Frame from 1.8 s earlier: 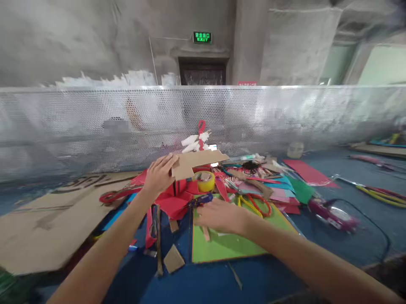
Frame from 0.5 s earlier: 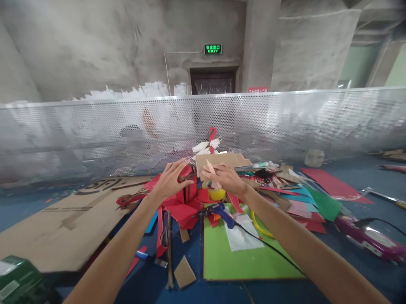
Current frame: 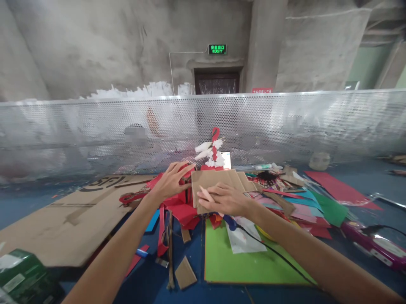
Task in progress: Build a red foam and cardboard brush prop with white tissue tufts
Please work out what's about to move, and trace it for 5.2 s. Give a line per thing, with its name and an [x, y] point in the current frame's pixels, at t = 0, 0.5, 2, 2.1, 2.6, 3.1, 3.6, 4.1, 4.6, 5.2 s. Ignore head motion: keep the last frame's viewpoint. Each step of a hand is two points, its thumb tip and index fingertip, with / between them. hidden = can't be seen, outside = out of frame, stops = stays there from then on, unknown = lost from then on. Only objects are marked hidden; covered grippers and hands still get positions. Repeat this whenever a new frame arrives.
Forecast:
notched brown cardboard piece: [219, 184] [217, 186] [209, 194] [209, 194] [209, 195] [211, 192] [210, 188] stops
pale pink pen: [207, 195] [204, 202] [210, 174] [211, 174] [210, 178] [213, 168] [210, 166] [212, 169] [211, 174] [211, 178]
left hand: [193, 185]/[195, 165] [188, 192]/[195, 178] [187, 194]/[194, 180] [187, 194]/[194, 180] [188, 195]/[193, 182] [187, 196]/[191, 179] stops
right hand: [211, 203]/[201, 203] [207, 210]/[197, 212] [205, 175]/[199, 177] [204, 176]/[200, 179] [203, 179]/[200, 177] [203, 173]/[201, 173] [201, 171]/[200, 171] [204, 168]/[201, 171] [207, 175]/[203, 178] [206, 179]/[203, 187]

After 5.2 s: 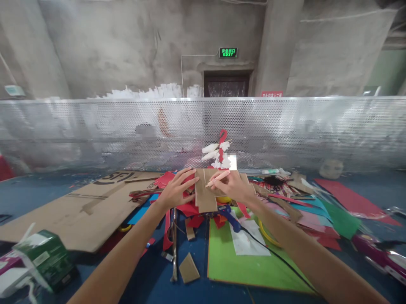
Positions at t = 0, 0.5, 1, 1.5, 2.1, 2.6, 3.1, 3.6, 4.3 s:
notched brown cardboard piece: [214, 188] [216, 187] [217, 186] [217, 185] [215, 184] [221, 192] [225, 188] [220, 185] [221, 184]
pale pink pen: [218, 178] [219, 182] [220, 184] [220, 185] [230, 175] [223, 171] [227, 168] [221, 166] [206, 189]
right hand: [213, 180]/[210, 187] [214, 183]/[210, 190] [216, 187]/[212, 193] [216, 189]/[212, 195] [221, 177]/[219, 168] [220, 176]/[216, 174] [223, 172]/[219, 172] [218, 171]/[213, 169] [202, 191]/[196, 195]

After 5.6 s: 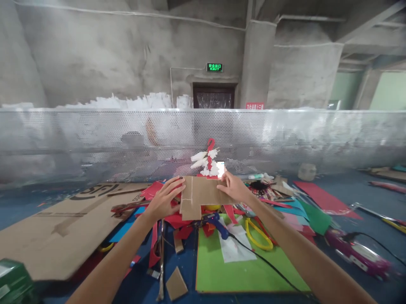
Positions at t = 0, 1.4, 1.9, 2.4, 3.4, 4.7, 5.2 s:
notched brown cardboard piece: [206, 193] [236, 204] [235, 213] [208, 197] [205, 182] [202, 165] [205, 165]
pale pink pen: [224, 177] [256, 187] [250, 188] [249, 191] hidden hidden hidden
scissors with yellow and red handles: [258, 231] [258, 231] [258, 231] [258, 231] [258, 229] hidden [244, 210]
left hand: [183, 202]/[187, 188] [180, 182]/[179, 168] [217, 204]/[217, 198] [195, 198]/[192, 194] [198, 198]/[194, 192] [206, 180]/[202, 177] [213, 180]/[206, 177]
right hand: [219, 185]/[223, 182] [252, 194]/[257, 194] [248, 197]/[251, 196] [246, 196]/[247, 201] [257, 227]/[264, 221] unknown

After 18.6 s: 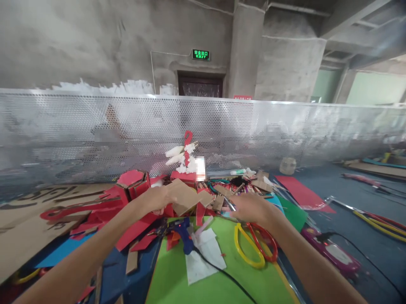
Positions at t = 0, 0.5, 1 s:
left hand: [180, 200]/[165, 209] [197, 175]/[196, 170] [195, 173]/[191, 167]
right hand: [232, 214]/[231, 205] [226, 202]/[214, 201] [221, 196]/[217, 196]

